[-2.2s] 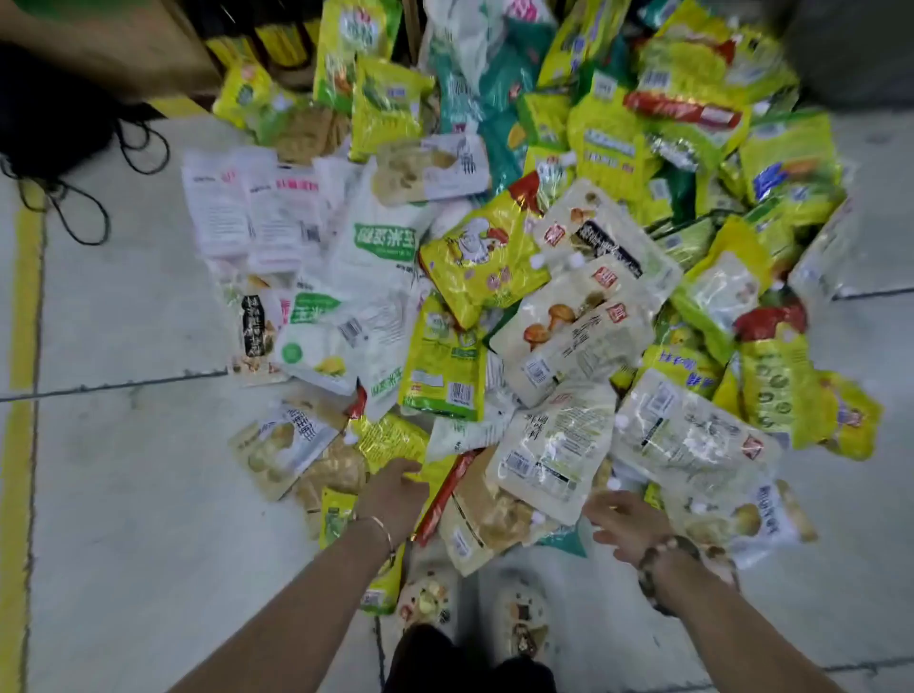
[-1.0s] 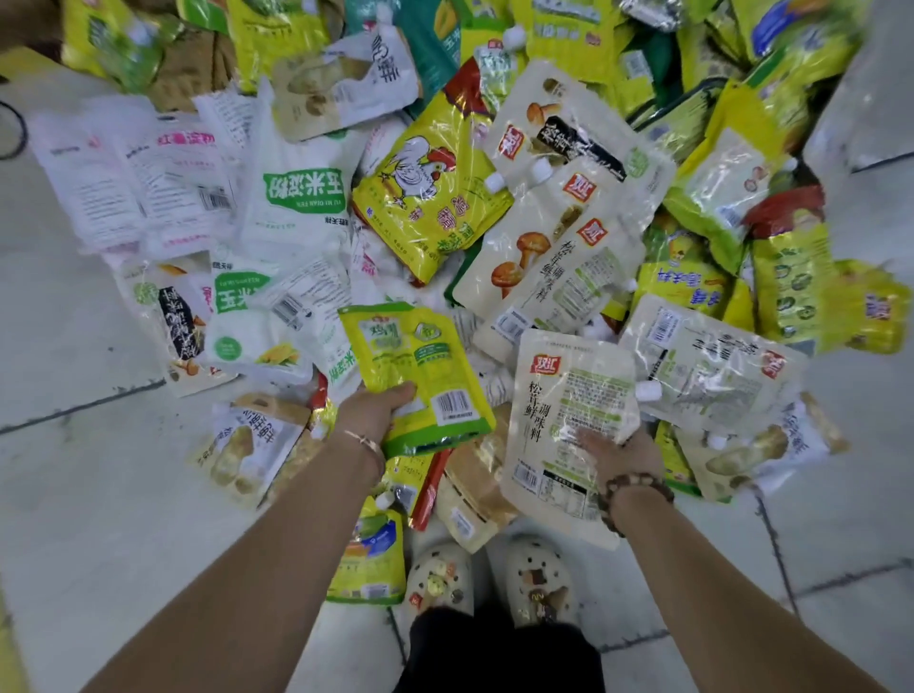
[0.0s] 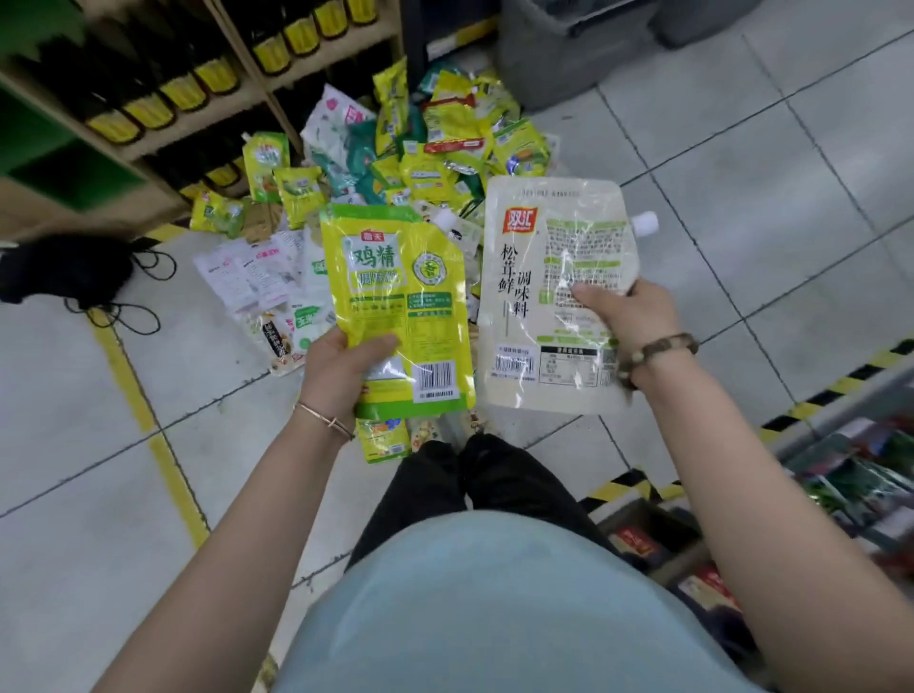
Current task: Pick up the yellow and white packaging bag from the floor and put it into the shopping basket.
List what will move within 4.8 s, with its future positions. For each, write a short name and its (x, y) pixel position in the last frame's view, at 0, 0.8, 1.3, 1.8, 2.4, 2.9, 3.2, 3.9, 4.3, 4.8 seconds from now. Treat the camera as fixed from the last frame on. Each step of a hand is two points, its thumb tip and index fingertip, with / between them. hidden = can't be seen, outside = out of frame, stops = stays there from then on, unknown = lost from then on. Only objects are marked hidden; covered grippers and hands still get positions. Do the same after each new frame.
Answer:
yellow-green chicken essence pouch: (400, 310) (759, 284) outside outside outside outside outside outside (536, 48) (525, 62)
white mushroom seasoning pouch: (557, 294) outside outside outside outside outside outside outside (573, 41) (562, 50)
left hand: (392, 342)/(390, 324) (732, 298)/(738, 291) outside outside outside outside outside (554, 2)/(554, 2) (539, 51)/(531, 58) (527, 69)/(522, 72)
right hand: (569, 288)/(580, 280) outside outside outside outside outside outside outside (570, 35)/(574, 37) (561, 45)/(567, 43)

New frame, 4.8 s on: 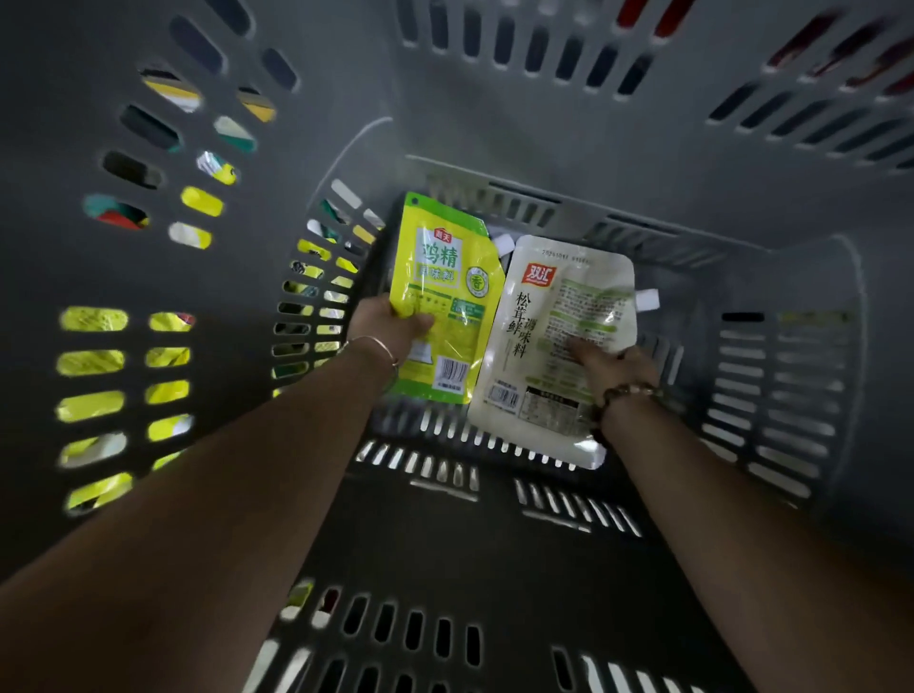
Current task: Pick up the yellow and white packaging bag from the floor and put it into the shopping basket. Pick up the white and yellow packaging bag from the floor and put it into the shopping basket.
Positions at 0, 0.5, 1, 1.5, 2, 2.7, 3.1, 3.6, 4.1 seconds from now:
yellow-green chicken essence pouch: (446, 300) (443, 301) (423, 296) stops
white mushroom seasoning pouch: hidden hidden hidden outside outside (208, 683) outside outside outside
yellow 3-fresh pouch with blue patch: hidden hidden hidden (189, 537) (189, 537) (189, 537) (189, 537) (189, 537) (223, 508)
left hand: (433, 323)/(424, 317) (428, 320)/(392, 313) (429, 368)/(391, 328) unknown
right hand: (567, 335)/(588, 339) (575, 337)/(599, 347) (597, 360)/(636, 345) unknown

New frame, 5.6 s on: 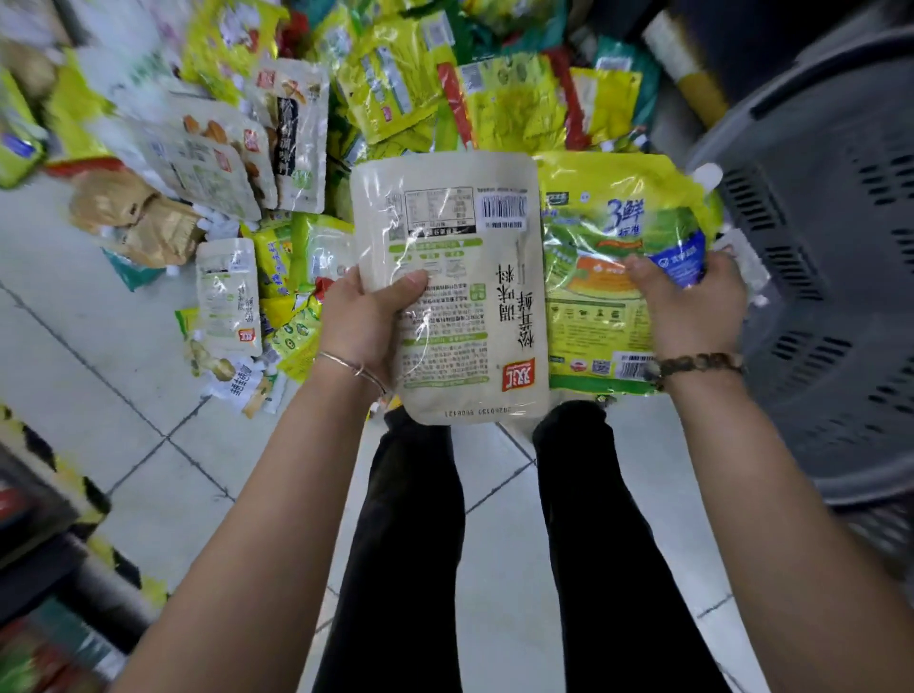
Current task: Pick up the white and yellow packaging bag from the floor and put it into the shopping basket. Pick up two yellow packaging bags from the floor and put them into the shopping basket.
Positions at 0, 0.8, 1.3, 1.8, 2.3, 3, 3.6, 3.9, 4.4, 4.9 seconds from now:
white mushroom seasoning pouch: (451, 286) (865, 197) (721, 272) (683, 283) (687, 277) (709, 269) stops
yellow 3-fresh pouch with blue patch: (624, 272) outside (768, 339) (725, 336) (724, 332) (746, 315) (746, 315) (746, 315) hidden hidden
left hand: (427, 286)/(421, 265) (852, 186)/(862, 169) (738, 264)/(728, 251) (690, 272)/(682, 261) (681, 262)/(676, 236) (772, 278)/(768, 230) (512, 317)/(495, 272) (467, 337)/(451, 306) (451, 324)/(440, 301) (459, 308)/(452, 297)
right hand: (630, 253)/(663, 260) outside (807, 330)/(815, 348) (753, 331)/(761, 348) (745, 346)/(749, 356) (834, 324)/(871, 304) (592, 324)/(613, 283) (511, 338)/(520, 313) (504, 290)/(537, 298) (526, 287)/(536, 287)

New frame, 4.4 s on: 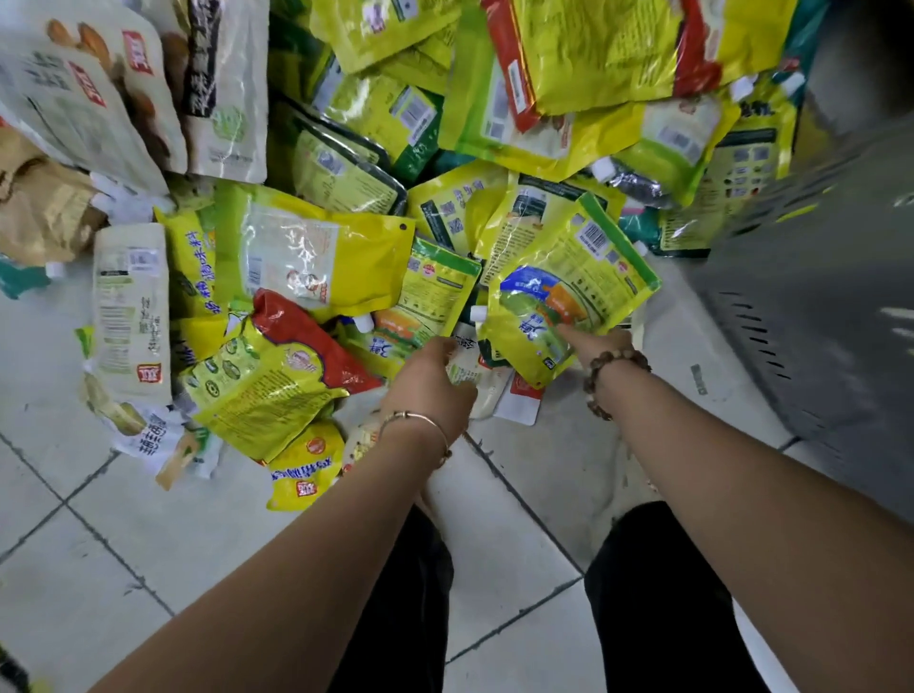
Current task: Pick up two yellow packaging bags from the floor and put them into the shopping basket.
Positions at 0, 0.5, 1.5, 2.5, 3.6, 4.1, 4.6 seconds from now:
yellow 3-fresh pouch with blue patch: (568, 290) (595, 305) (451, 318) (400, 316) hidden outside outside
yellow chicken bouillon pouch with dark green lettering: (526, 229) (526, 229) (553, 247) (601, 309) hidden outside outside
left hand: (468, 376)/(451, 336) (481, 349)/(470, 329) (439, 294)/(416, 318) (384, 292)/(368, 307) unknown
right hand: (554, 319)/(605, 333) (592, 317)/(607, 316) (568, 227)/(602, 244) (602, 311)/(624, 303) unknown

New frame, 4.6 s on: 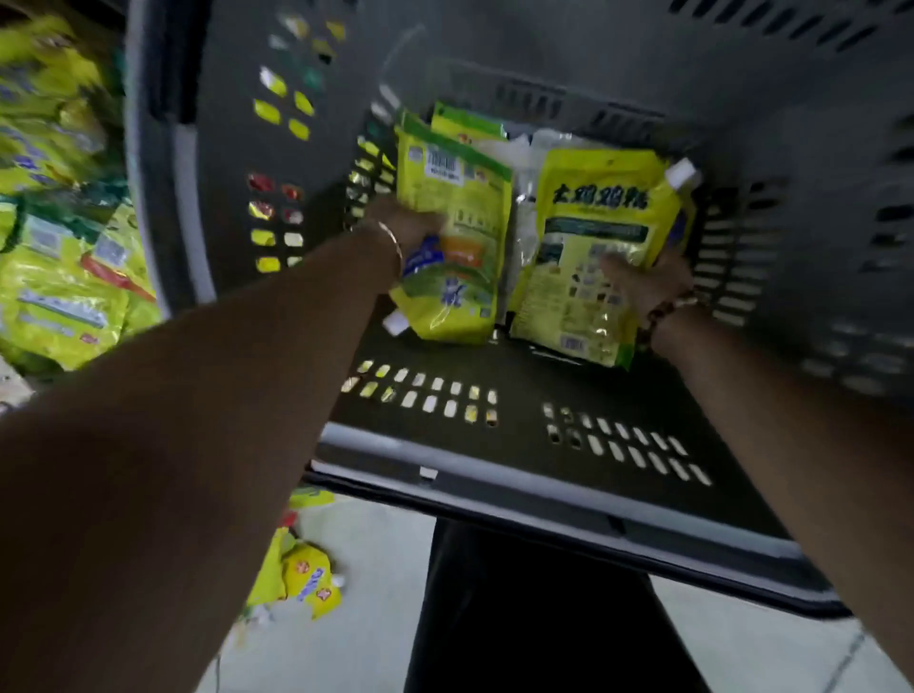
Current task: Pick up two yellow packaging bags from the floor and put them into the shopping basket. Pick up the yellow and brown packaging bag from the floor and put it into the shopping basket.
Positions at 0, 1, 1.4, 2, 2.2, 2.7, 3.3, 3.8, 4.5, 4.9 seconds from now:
yellow chicken bouillon pouch with dark green lettering: (593, 254) (561, 243) (562, 243) (552, 261) stops
yellow chicken bouillon pouch with dark green lettering: (259, 398) (259, 398) (259, 398) (259, 398) (259, 398) (259, 398) (307, 388) (324, 385) (290, 365) (303, 382)
left hand: (444, 222)/(430, 212) (484, 281)/(493, 193) (465, 270)/(490, 193) (462, 244)/(429, 170) (334, 302)/(259, 203) (132, 510)/(79, 468) (274, 439)/(247, 418) (282, 414)/(260, 402) (296, 395)/(292, 394) (305, 407)/(303, 408)
right hand: (599, 249)/(611, 233) (549, 287)/(570, 209) (547, 288)/(561, 215) (543, 233)/(569, 130) (479, 254)/(500, 129) (27, 519)/(11, 422) (333, 403)/(337, 362) (326, 379)/(328, 371) (362, 332)/(370, 316) (375, 350)/(382, 336)

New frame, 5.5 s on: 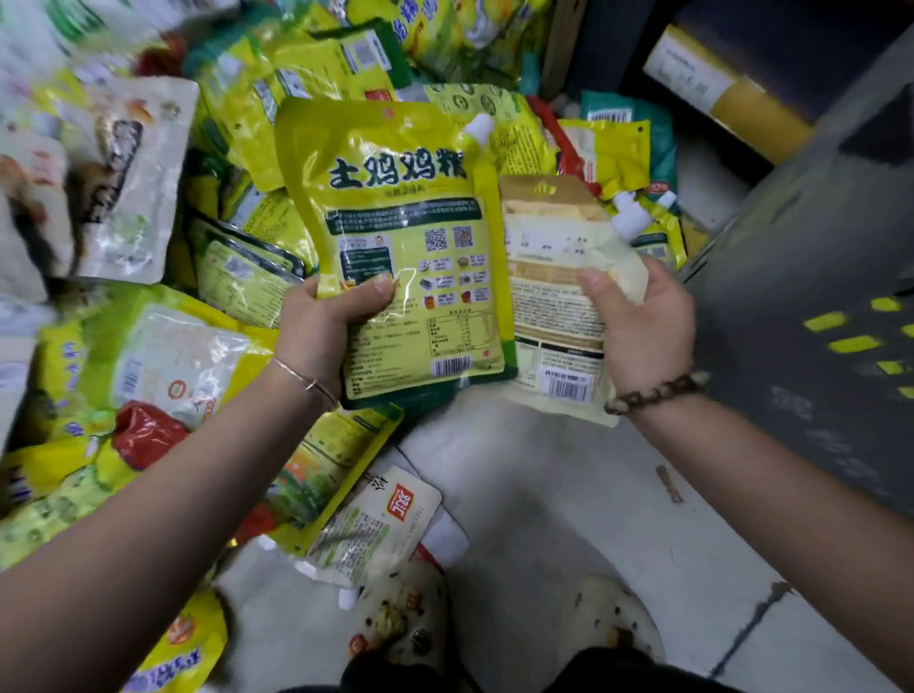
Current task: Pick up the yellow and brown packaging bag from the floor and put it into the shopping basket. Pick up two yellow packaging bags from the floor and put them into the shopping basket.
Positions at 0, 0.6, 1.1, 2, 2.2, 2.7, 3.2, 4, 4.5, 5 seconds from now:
yellow chicken bouillon pouch with dark green lettering: (400, 253) hidden hidden (913, 278) (882, 300) (882, 329) (886, 350) outside outside hidden
cream and brown spouted pouch: (564, 297) hidden hidden outside outside outside outside outside outside hidden

